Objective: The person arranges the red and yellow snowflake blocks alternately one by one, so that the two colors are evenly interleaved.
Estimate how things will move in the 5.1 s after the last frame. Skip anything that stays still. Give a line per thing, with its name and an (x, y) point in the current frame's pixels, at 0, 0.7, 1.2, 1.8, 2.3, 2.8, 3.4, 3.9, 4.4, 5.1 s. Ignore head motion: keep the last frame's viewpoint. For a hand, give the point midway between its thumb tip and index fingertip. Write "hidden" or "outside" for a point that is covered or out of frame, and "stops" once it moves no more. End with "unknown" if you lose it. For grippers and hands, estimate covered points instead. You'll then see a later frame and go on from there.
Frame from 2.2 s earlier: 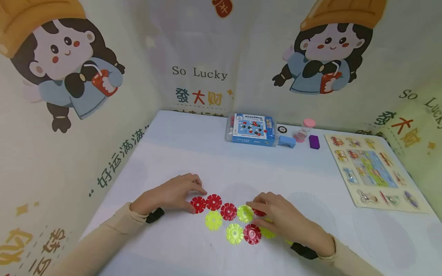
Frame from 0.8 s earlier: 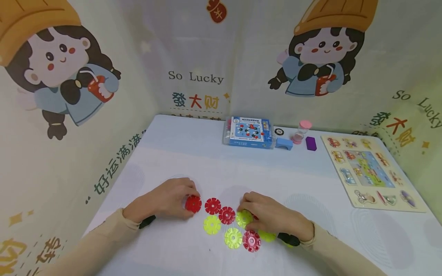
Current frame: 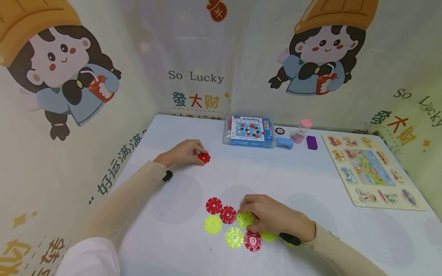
yellow snowflake block: (245, 219) (246, 220) (223, 161) (215, 159) (218, 160) (218, 159) (218, 160) (218, 160) hidden hidden
red snowflake block: (214, 205) (214, 205) (214, 205) (214, 205) (214, 206) (215, 206) (231, 161) stops
left hand: (205, 160) (205, 160) (205, 160) (206, 160) (218, 162) (219, 162) (219, 163) (221, 161) (233, 165) (233, 165)
right hand: (241, 227) (243, 228) (221, 165) (214, 162) (209, 208) (212, 211) (227, 167) (219, 181) (211, 233) (215, 235)

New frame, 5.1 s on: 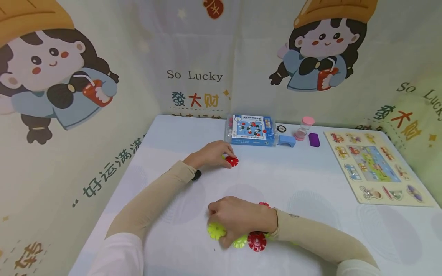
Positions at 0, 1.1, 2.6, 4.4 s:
yellow snowflake block: (217, 230) (243, 162) (247, 163) (246, 166)
red snowflake block: (231, 216) (231, 216) (248, 200) (261, 164)
left hand: (234, 164) (239, 160) (248, 166) (263, 166)
right hand: (216, 236) (235, 185) (242, 207) unknown

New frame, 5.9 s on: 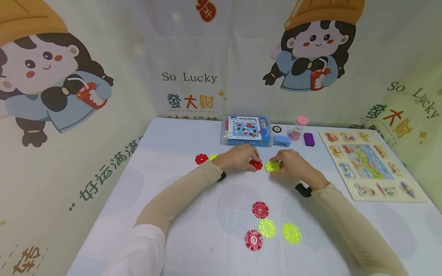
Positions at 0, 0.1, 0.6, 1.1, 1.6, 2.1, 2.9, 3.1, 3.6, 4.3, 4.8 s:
red snowflake block: (260, 209) (260, 209) (260, 209) (259, 213) (262, 211) (265, 208) (283, 166) stops
yellow snowflake block: (267, 228) (267, 228) (267, 228) (267, 228) (267, 228) (267, 228) (267, 228) (267, 228) (269, 233) (274, 231) (273, 239)
left hand: (260, 168) (260, 168) (266, 166) (275, 170) (276, 171) (275, 170) (275, 170) (277, 170) (288, 173) stops
right hand: (268, 171) (268, 169) (259, 196) (255, 218) (258, 217) (263, 212) (282, 169) (279, 177) (262, 242) (271, 239) (268, 245)

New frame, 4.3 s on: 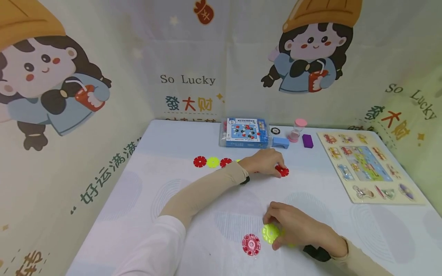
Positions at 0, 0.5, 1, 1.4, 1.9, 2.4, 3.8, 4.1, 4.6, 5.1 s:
yellow snowflake block: (271, 233) (271, 241) (272, 244) (293, 183) (297, 173) (298, 175) (298, 174) (298, 174) (300, 173) hidden
red snowflake block: (251, 245) (251, 245) (251, 245) (251, 245) (251, 245) (252, 247) (316, 177) stops
left hand: (286, 174) (285, 174) (285, 175) (286, 175) (286, 174) (298, 176) (298, 176) (298, 176) (307, 177) (317, 180)
right hand: (269, 242) (265, 247) (267, 251) (290, 188) (295, 176) (247, 255) (313, 182) (313, 178) (295, 209) (288, 242)

